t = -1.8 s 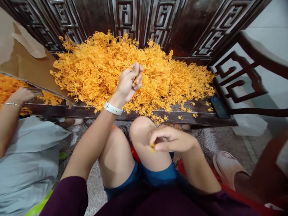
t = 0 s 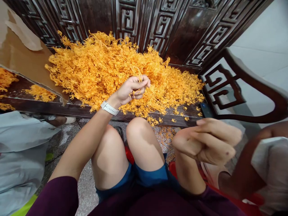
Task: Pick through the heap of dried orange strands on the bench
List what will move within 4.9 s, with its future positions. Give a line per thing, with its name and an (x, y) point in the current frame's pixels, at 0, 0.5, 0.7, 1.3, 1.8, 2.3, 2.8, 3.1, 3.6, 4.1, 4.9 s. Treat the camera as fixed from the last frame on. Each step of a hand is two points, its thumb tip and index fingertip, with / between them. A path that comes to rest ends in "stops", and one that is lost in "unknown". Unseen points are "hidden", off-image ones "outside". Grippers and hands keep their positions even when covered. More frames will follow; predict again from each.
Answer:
branched orange sprig with long stem: (137, 90) (146, 100) (148, 103) (147, 106) (154, 115) (151, 117) (148, 107) (149, 100) (152, 99) (158, 104) (151, 93)
small orange floret: hidden hidden hidden hidden hidden (161, 110) (173, 111) (180, 117) hidden hidden hidden
left hand: (151, 79)/(147, 87) (158, 94)/(155, 100) (159, 100)/(158, 102) (160, 101)/(158, 101) (162, 111)/(154, 112) (164, 111)/(151, 114) (160, 102)/(149, 104) (159, 88)/(146, 94) (162, 88)/(151, 94) (169, 102)/(161, 106) (161, 79)/(158, 78)

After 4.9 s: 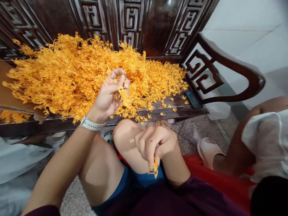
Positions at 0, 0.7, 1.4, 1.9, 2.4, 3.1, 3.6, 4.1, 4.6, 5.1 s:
branched orange sprig with long stem: (122, 93) (128, 96) (135, 101) (132, 102) (119, 88) (128, 96) (129, 97) (133, 100) (125, 91) (124, 93)
left hand: (127, 77)/(125, 76) (143, 96)/(136, 87) (146, 104)/(139, 102) (146, 98)/(133, 97) (132, 85)/(124, 85) (144, 102)/(139, 100) (142, 100)/(145, 93) (148, 105)/(147, 100) (141, 94)/(139, 89) (137, 93)/(138, 90)
right hand: (161, 163)/(162, 165) (155, 97)/(147, 102) (147, 104)/(147, 101) (148, 106)/(147, 108) (147, 126)/(142, 126) (152, 100)/(147, 98) (141, 107)/(143, 98) (145, 115)/(149, 112) (165, 132)/(165, 133) (166, 97)/(155, 98)

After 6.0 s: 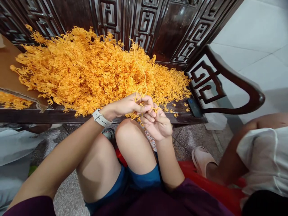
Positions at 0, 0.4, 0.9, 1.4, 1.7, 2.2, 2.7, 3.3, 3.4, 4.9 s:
branched orange sprig with long stem: (142, 103) (131, 94) (136, 95) (138, 96) (136, 92) (130, 92) (138, 100) (147, 113) (147, 114) hidden
small orange floret: (156, 111) (159, 164) hidden hidden hidden hidden hidden hidden hidden hidden
small orange floret: hidden hidden hidden (152, 103) (153, 105) (171, 116) hidden hidden hidden hidden
left hand: (156, 113)/(150, 114) (140, 81)/(144, 83) (151, 94)/(152, 92) (155, 98)/(149, 98) (151, 93)/(145, 94) (137, 73)/(141, 81) (148, 106)/(149, 103) (146, 115)/(149, 114) (146, 107)/(147, 109) (138, 118)/(137, 118)
right hand: (155, 112)/(156, 110) (163, 160)/(162, 164) (154, 108)/(152, 103) (154, 104)/(152, 103) (151, 106)/(149, 106) (161, 143)/(152, 151) (160, 110)/(155, 111) (153, 108)/(149, 114) (153, 110)/(150, 115) unknown

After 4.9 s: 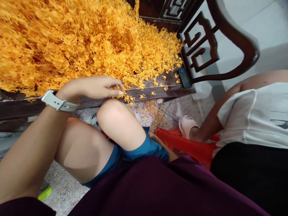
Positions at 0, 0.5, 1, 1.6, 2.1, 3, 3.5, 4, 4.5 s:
branched orange sprig with florets: hidden hidden hidden hidden hidden outside outside outside (116, 0)
left hand: (122, 95)/(123, 95) (119, 90)/(119, 89) (127, 91)/(126, 87) (126, 75)/(125, 76) (119, 68)/(118, 70) (116, 42)/(115, 40) (111, 23)/outside (111, 26)/(100, 3) unknown

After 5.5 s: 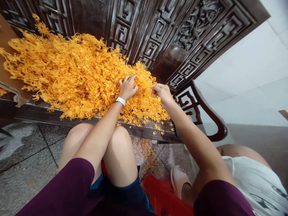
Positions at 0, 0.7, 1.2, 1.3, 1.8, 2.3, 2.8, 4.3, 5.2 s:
branched orange sprig with florets: (152, 91) (147, 136) (147, 132) (143, 129) (137, 129) (131, 121) (132, 123) stops
left hand: (136, 85)/(138, 76) (134, 79)/(136, 74) (145, 81)/(150, 93) (150, 88)/(155, 101) (152, 98)/(153, 108) (150, 93)/(144, 94) (152, 100)/(147, 101) (144, 105)/(142, 109) (140, 105)/(138, 108)
right hand: (151, 85)/(157, 90) (150, 113)/(153, 123) (164, 112)/(160, 116) (158, 111)/(156, 114) (140, 114)/(146, 116) (141, 108)/(137, 108) (141, 107)/(139, 112) (137, 108)/(137, 106) (140, 109)/(141, 110)

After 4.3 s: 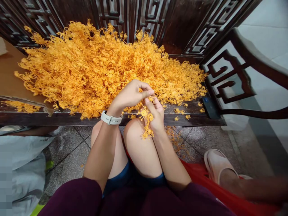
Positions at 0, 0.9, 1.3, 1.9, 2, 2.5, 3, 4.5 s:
branched orange sprig with florets: (146, 115) (147, 116) (147, 117) (147, 116) (149, 117) (148, 117) (158, 119) (139, 78)
left hand: (154, 93)/(153, 98) (151, 93)/(148, 97) (158, 91)/(147, 101) (163, 76)/(151, 93) (164, 75)/(151, 92) (166, 73)/(150, 90) (154, 68)/(155, 86) (139, 58)/(144, 73)
right hand: (146, 98)/(147, 95) (150, 98)/(152, 98) (156, 95)/(156, 98) (158, 87)/(158, 95) (159, 87)/(159, 95) (157, 88)/(154, 97) (160, 87)/(159, 97) (189, 83)/(178, 83)

